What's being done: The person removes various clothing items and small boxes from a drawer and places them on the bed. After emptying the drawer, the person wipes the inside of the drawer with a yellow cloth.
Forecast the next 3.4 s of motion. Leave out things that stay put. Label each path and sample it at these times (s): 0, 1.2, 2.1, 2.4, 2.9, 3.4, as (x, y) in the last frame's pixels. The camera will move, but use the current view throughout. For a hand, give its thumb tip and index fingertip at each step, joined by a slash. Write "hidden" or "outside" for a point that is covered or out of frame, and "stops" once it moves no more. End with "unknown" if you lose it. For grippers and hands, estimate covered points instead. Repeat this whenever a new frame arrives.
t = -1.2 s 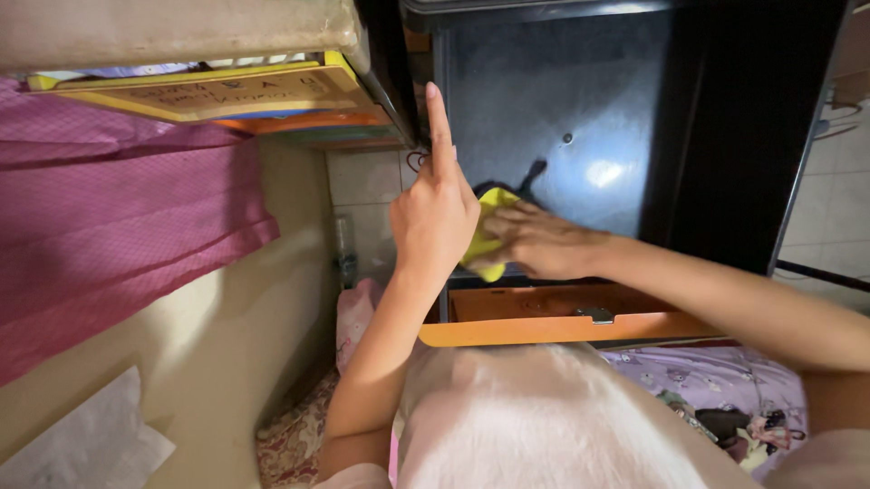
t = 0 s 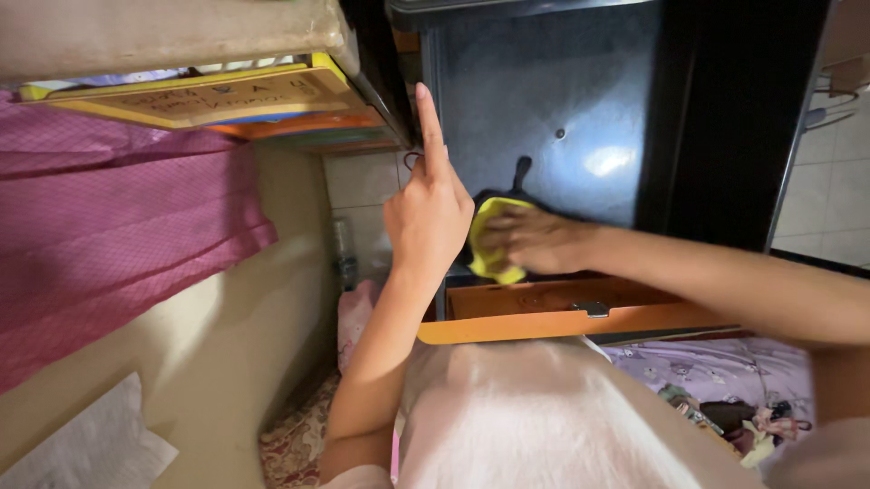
yellow cleaning cloth: (500, 239) (591, 124) (498, 181) (574, 97) (516, 285) (528, 279)
left hand: (438, 168)/(416, 94) (432, 163)/(397, 97) (435, 164)/(395, 103) (433, 160)/(392, 100) (452, 162)/(408, 103) (461, 164)/(425, 104)
right hand: (517, 272)/(495, 270) (597, 140)/(584, 99) (514, 204)/(486, 200) (576, 123)/(548, 91) (534, 294)/(512, 294) (549, 289)/(518, 292)

